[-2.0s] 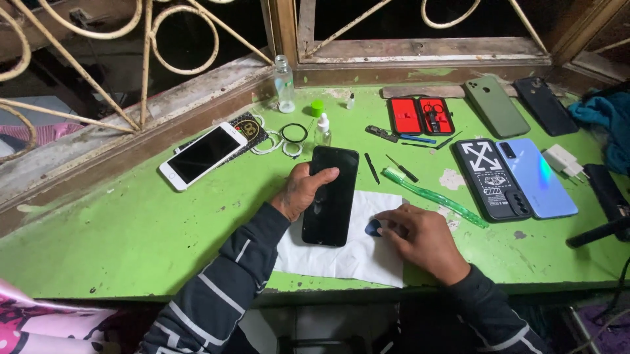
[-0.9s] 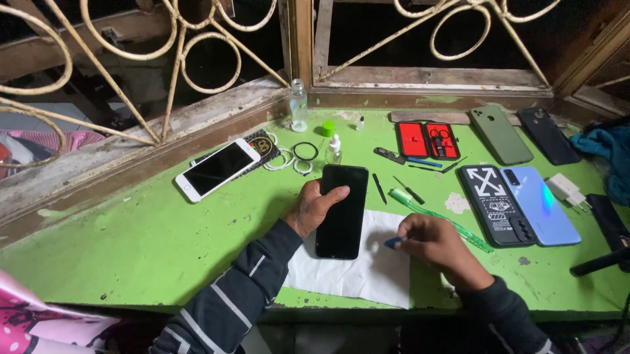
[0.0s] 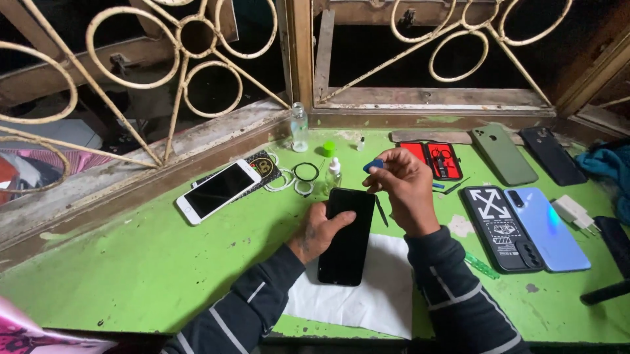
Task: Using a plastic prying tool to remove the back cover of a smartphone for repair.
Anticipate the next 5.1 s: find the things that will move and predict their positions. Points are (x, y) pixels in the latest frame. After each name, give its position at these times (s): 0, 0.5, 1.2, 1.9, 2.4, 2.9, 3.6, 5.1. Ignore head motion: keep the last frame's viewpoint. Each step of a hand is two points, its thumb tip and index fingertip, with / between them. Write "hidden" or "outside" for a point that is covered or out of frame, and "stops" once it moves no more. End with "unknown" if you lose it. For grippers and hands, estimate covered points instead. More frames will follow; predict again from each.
blue plastic prying pick: (374, 166) (359, 184) (359, 183) (353, 185) (358, 185) (356, 183) (365, 181) (364, 181)
left hand: (370, 212)/(338, 231) (360, 217)/(356, 222) (367, 215)/(347, 231) (360, 216)/(354, 227) (359, 216)/(357, 223) (362, 214)/(357, 227) (359, 200)/(341, 222) (360, 199)/(334, 221)
right hand: (370, 167)/(375, 163) (351, 187)/(355, 184) (353, 183)/(355, 187) (353, 186)/(353, 189) (358, 184)/(358, 190) (356, 183)/(356, 188) (364, 182)/(364, 187) (365, 181)/(364, 186)

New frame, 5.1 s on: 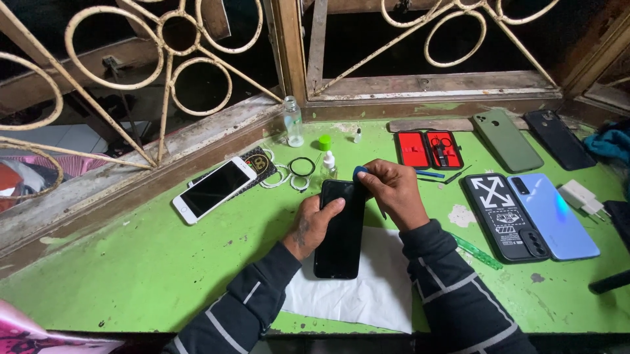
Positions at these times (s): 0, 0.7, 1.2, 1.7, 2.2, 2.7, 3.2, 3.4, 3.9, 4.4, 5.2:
blue plastic prying pick: (359, 173) (361, 172) (365, 170) (367, 171) (370, 173) (369, 174) (369, 175) (370, 179) (372, 180) (369, 182) (365, 187)
left hand: (353, 192)/(328, 215) (350, 191)/(327, 214) (345, 191)/(327, 215) (343, 192)/(326, 213) (343, 192)/(327, 213) (341, 195)/(327, 215) (345, 191)/(330, 212) (344, 192)/(327, 213) (347, 191)/(329, 214) (339, 191)/(328, 211) (334, 191)/(328, 208)
right hand: (361, 173)/(360, 178) (363, 172)/(361, 178) (364, 172)/(363, 178) (364, 174)/(364, 181) (367, 175)/(368, 182) (370, 177)/(368, 184) (369, 176)/(368, 186) (372, 182)/(370, 191) (372, 181)/(367, 190) (369, 185)/(366, 194) (365, 190)/(362, 200)

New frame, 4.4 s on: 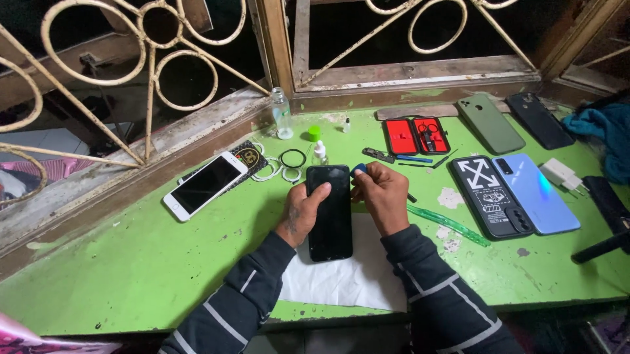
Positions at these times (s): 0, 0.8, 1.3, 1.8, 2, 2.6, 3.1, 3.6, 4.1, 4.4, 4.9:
black smartphone: (330, 212) (328, 208) (327, 203) (325, 202) (323, 200) (320, 196) (315, 193) (311, 191) (311, 190) (313, 193) (330, 188)
blue plastic prying pick: (359, 169) (356, 175) (356, 188) (356, 197) (356, 200) (357, 211) (357, 217) (356, 218) (362, 215) (346, 219) (369, 195)
left hand: (330, 180)/(321, 200) (325, 180)/(320, 197) (316, 177)/(315, 192) (322, 171)/(320, 185) (321, 168)/(321, 179) (307, 172)/(303, 180) (308, 167)/(305, 174) (296, 169)/(294, 177) (299, 168)/(295, 175) (310, 162)/(284, 174) (320, 181)/(318, 181)
right hand: (360, 172)/(357, 182) (356, 178)/(353, 187) (357, 190)/(354, 199) (355, 197)/(354, 210) (358, 200)/(357, 212) (357, 210)/(355, 222) (357, 217)/(354, 226) (353, 220)/(351, 230) (360, 214)/(357, 228) (341, 222)/(346, 232) (368, 198)/(366, 200)

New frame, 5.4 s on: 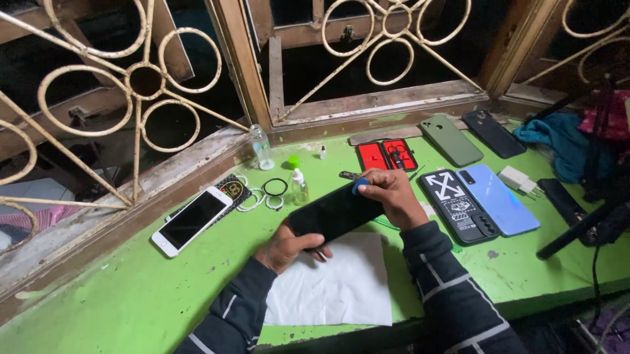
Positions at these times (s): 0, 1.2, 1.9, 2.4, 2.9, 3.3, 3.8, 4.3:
black smartphone: (333, 213) (323, 262) (321, 257) (322, 256) (325, 257) (322, 257) stops
blue plastic prying pick: (360, 185) (330, 223) (340, 202) stops
left hand: (326, 238)/(330, 236) (331, 244)/(347, 250) (338, 239)/(342, 247) (338, 240)/(344, 248) (331, 238)/(341, 224) (330, 233)/(337, 216) stops
right hand: (355, 189)/(364, 195) (325, 227)/(334, 234) (340, 204)/(344, 211) (340, 204)/(346, 213) (341, 203)/(344, 211) (338, 202)/(341, 209) (339, 202)/(342, 209) (341, 204)/(345, 212)

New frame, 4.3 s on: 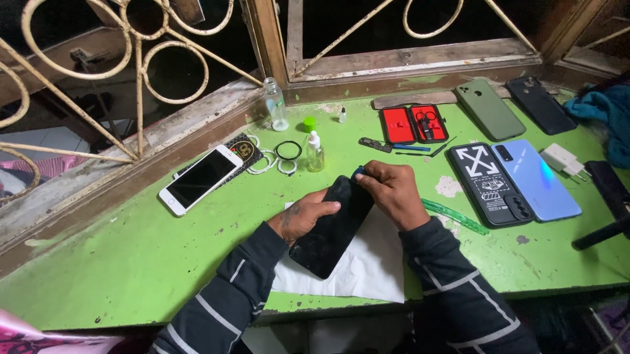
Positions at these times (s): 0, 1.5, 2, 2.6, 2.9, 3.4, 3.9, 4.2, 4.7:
left hand: (341, 202)/(351, 187) (338, 200)/(346, 184) (350, 195)/(338, 174) (341, 198)/(333, 174) (346, 198)/(342, 172) (337, 198)/(342, 179) (337, 195)/(339, 176) (340, 193)/(331, 172) (337, 193)/(327, 175)

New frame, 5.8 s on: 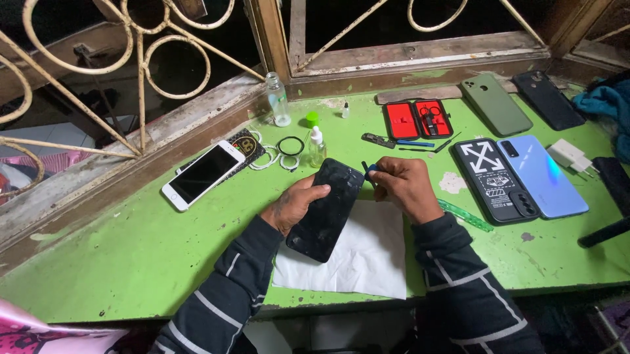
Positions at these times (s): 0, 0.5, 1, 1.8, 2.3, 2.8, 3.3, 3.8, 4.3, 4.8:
black smartphone: (325, 210) (329, 194) (330, 188) (345, 204) (349, 207) (353, 206) (349, 190) stops
blue plastic prying pick: (371, 170) (369, 172) (343, 194) (353, 204) (354, 206) (362, 199) (365, 170) stops
left hand: (344, 179)/(327, 161) (332, 168)/(322, 154) (325, 164)/(325, 162) (315, 169)/(314, 169) (326, 172)/(325, 174) (336, 198)/(336, 189) (341, 188)/(335, 180) stops
right hand: (369, 174)/(372, 184) (368, 173)/(374, 183) (341, 193)/(349, 204) (348, 205)/(362, 214) (349, 209)/(365, 219) (356, 198)/(371, 209) (365, 167)/(364, 169) stops

